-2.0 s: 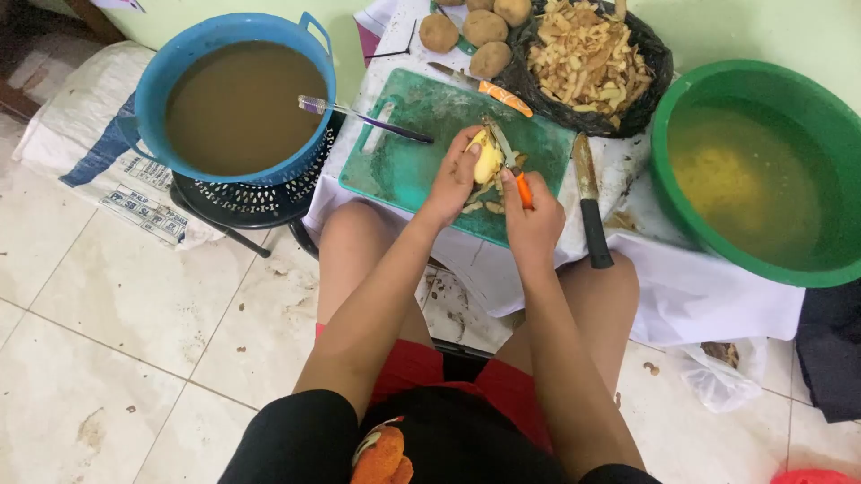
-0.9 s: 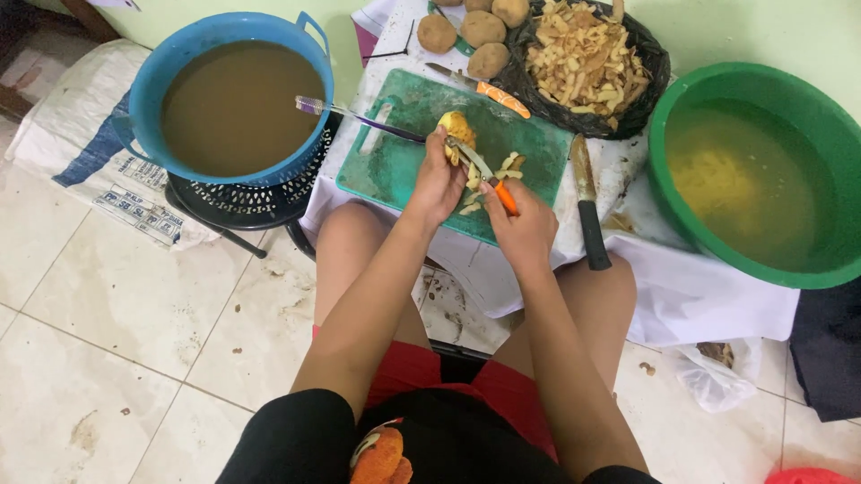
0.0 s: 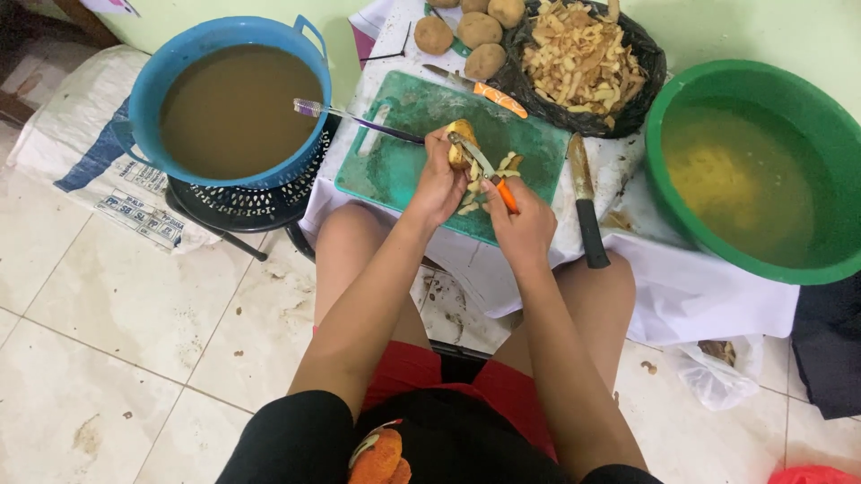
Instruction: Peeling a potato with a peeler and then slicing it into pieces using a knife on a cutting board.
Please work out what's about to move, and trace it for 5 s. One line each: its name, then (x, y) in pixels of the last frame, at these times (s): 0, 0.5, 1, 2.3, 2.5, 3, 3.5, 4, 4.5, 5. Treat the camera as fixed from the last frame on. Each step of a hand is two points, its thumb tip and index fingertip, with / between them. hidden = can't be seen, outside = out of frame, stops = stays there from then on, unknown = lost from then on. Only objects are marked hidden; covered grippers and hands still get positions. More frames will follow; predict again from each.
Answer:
partly peeled yellow potato: (460, 144) (475, 152) (474, 155) (461, 149) (471, 154) (463, 147) (469, 141) (455, 138) (456, 141) (460, 146)
orange-handled peeler: (491, 173) (504, 164) (501, 163) (491, 174) (498, 168) (506, 163) (515, 163) (486, 179) (485, 177) (493, 172)
left hand: (444, 132)/(454, 130) (464, 139)/(469, 131) (460, 140)/(470, 127) (443, 129)/(464, 121) (458, 130)/(478, 125) (445, 129)/(462, 118) (482, 145)/(464, 114) (433, 124)/(458, 125) (435, 128)/(461, 132) (438, 129)/(457, 124)
right hand: (486, 182)/(500, 206) (498, 172)/(508, 197) (499, 174)/(504, 198) (486, 183)/(502, 206) (495, 178)/(506, 201) (502, 173)/(510, 200) (510, 169)/(514, 199) (479, 191)/(498, 206) (479, 188)/(493, 203) (489, 183)/(500, 202)

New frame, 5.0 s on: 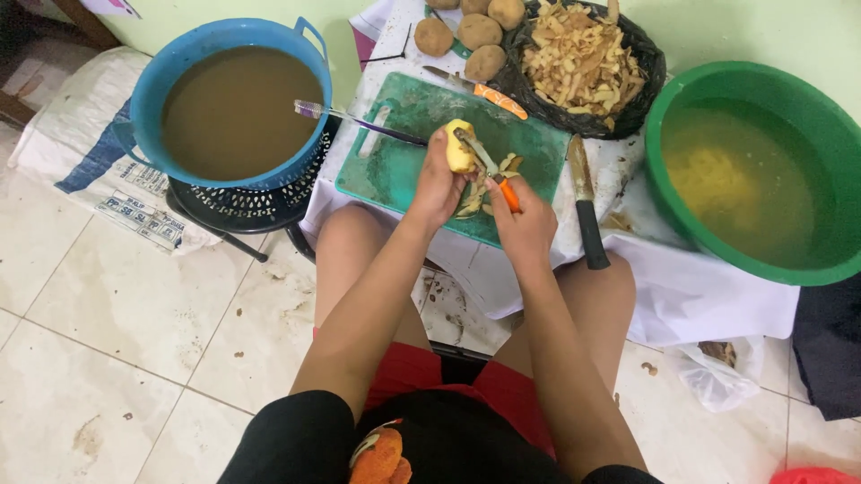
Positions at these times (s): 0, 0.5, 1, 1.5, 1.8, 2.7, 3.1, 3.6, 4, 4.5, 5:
partly peeled yellow potato: (460, 147) (479, 157) (464, 153) (467, 158) (453, 148) (469, 152) (476, 158) (469, 146) (461, 142) (462, 143) (482, 157)
orange-handled peeler: (494, 172) (505, 163) (490, 176) (496, 170) (506, 161) (498, 168) (505, 164) (506, 165) (493, 174) (492, 173) (514, 162)
left hand: (438, 129)/(458, 125) (461, 134)/(481, 129) (444, 129)/(466, 132) (451, 128)/(476, 139) (430, 123)/(459, 131) (452, 130)/(471, 138) (461, 136)/(477, 147) (450, 135)/(472, 134) (442, 130)/(462, 130) (444, 134)/(462, 131) (468, 142)/(481, 135)
right hand: (489, 183)/(501, 202) (503, 173)/(507, 200) (484, 186)/(497, 203) (494, 179)/(504, 199) (504, 173)/(508, 193) (495, 178)/(503, 200) (500, 172)/(507, 197) (500, 175)/(508, 200) (489, 182)/(502, 200) (490, 182)/(501, 202) (506, 173)/(513, 193)

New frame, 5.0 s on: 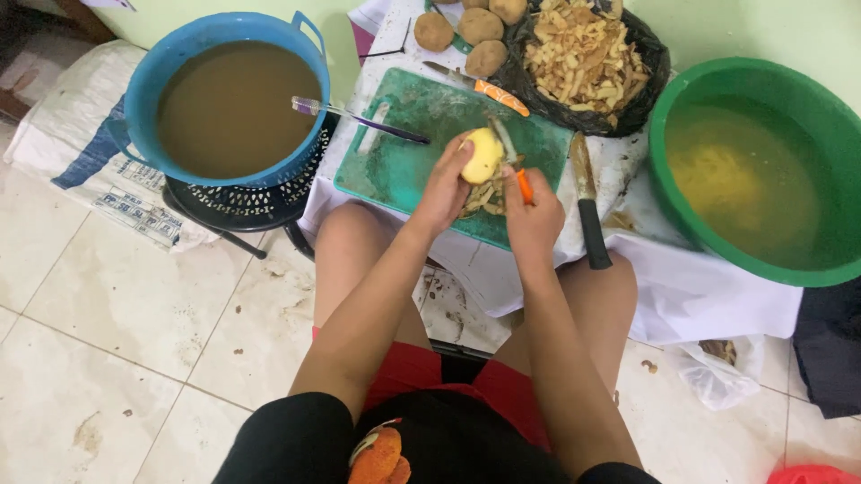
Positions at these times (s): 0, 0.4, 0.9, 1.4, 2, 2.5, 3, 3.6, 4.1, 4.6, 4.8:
partly peeled yellow potato: (482, 155) (463, 138) (461, 138) (471, 144) (462, 139) (456, 136) (463, 132) (449, 130) (456, 140) (469, 148) (459, 136)
orange-handled peeler: (514, 160) (495, 171) (494, 170) (501, 165) (509, 161) (511, 161) (511, 161) (495, 170) stops
left hand: (468, 139)/(480, 132) (443, 132)/(457, 123) (440, 132)/(456, 124) (454, 130)/(469, 128) (439, 126)/(461, 125) (429, 128)/(443, 126) (454, 126)/(446, 117) (435, 108)/(443, 120) (439, 112)/(461, 124) (457, 122)/(469, 136) (440, 109)/(461, 125)
right hand: (507, 170)/(513, 191) (488, 178)/(504, 200) (488, 178)/(502, 199) (493, 174)/(506, 194) (503, 170)/(511, 194) (503, 173)/(511, 194) (509, 168)/(512, 191) (491, 179)/(503, 195) stops

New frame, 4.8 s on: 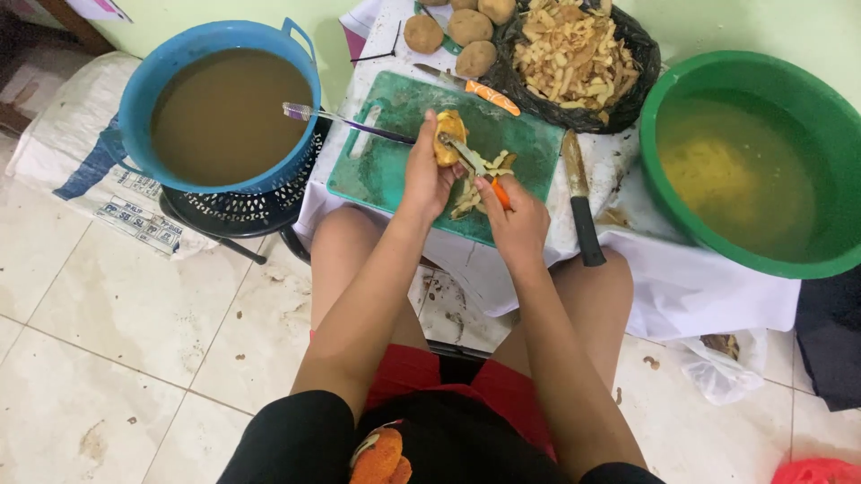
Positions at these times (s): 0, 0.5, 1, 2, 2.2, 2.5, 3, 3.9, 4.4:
partly peeled yellow potato: (449, 137) (458, 153) (461, 165) (462, 170) (461, 169) (455, 163) (461, 165) (458, 162) (452, 152)
orange-handled peeler: (484, 173) (488, 170) (492, 168) (497, 168) (497, 168) (497, 169) (503, 168) (497, 168) (496, 169)
left hand: (429, 110)/(451, 125) (442, 126)/(460, 146) (451, 128)/(462, 147) (463, 141)/(468, 142) (462, 142)/(466, 143) (455, 135)/(461, 138) (464, 140)/(469, 142) (450, 133)/(470, 143) (441, 125)/(459, 131)
right hand: (481, 178)/(494, 202) (484, 177)/(497, 204) (488, 177)/(499, 201) (495, 173)/(504, 210) (494, 173)/(503, 207) (494, 174)/(503, 207) (503, 170)/(506, 203) (497, 172)/(503, 206) (495, 171)/(501, 204)

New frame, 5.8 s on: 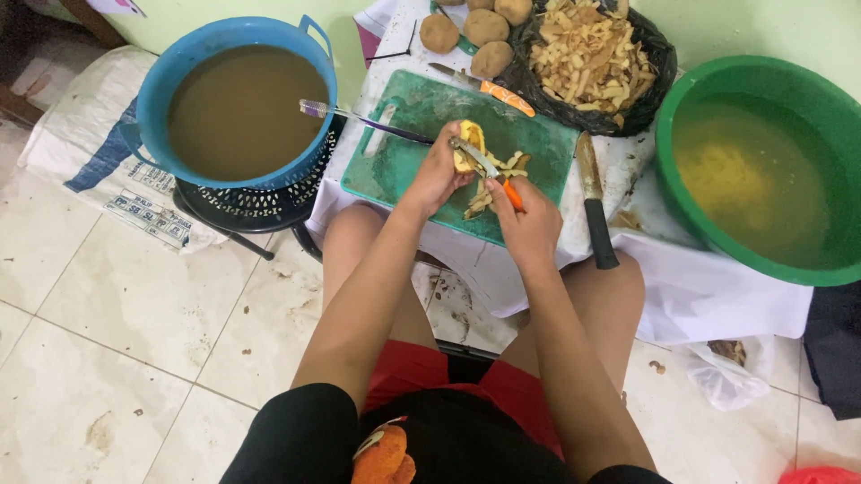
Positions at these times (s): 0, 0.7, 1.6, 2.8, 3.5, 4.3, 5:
orange-handled peeler: (495, 175) (495, 175) (499, 175) (520, 162) (506, 168) (497, 177) (508, 166)
left hand: (455, 118)/(474, 132) (452, 125)/(478, 123) (455, 129)/(482, 134) (465, 135)/(484, 136) (463, 132)/(484, 135) (447, 120)/(473, 141) (468, 128)/(476, 157)
right hand: (490, 180)/(508, 207) (492, 180)/(507, 210) (495, 178)/(508, 204) (517, 169)/(521, 199) (500, 174)/(511, 199) (490, 182)/(507, 208) (502, 173)/(513, 198)

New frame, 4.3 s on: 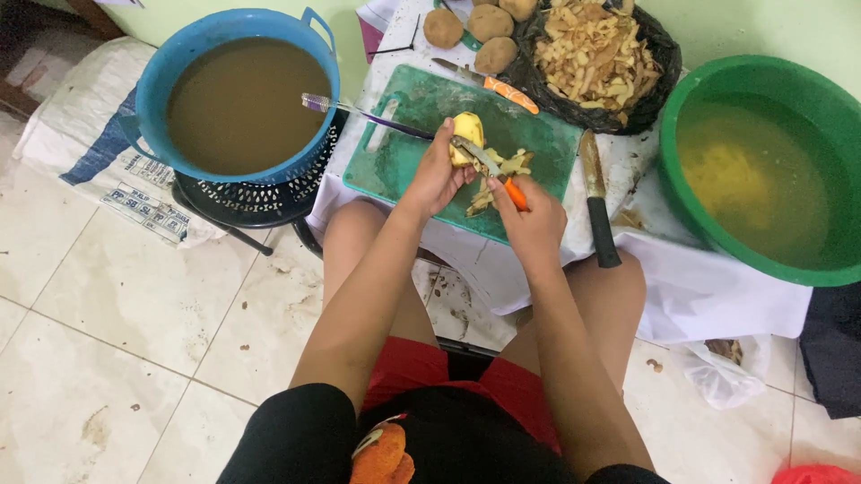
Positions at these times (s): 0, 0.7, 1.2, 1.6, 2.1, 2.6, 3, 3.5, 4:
partly peeled yellow potato: (467, 138) (477, 157) (477, 152) (463, 140) (469, 145) (483, 158) (476, 154) stops
orange-handled peeler: (499, 173) (511, 163) (524, 155) (501, 170) (506, 169) (524, 157) (511, 169) (518, 168) (511, 171)
left hand: (449, 116)/(475, 137) (471, 124)/(478, 153) (465, 123)/(481, 147) (443, 113)/(475, 137) (456, 118)/(474, 144) (475, 140)/(490, 127) (469, 140)/(484, 131) stops
right hand: (492, 178)/(509, 204) (505, 169)/(515, 195) (521, 163)/(524, 194) (497, 177)/(510, 199) (500, 174)/(511, 199) (522, 165)/(524, 196) (507, 172)/(514, 200) (514, 174)/(519, 204) (506, 176)/(515, 205)

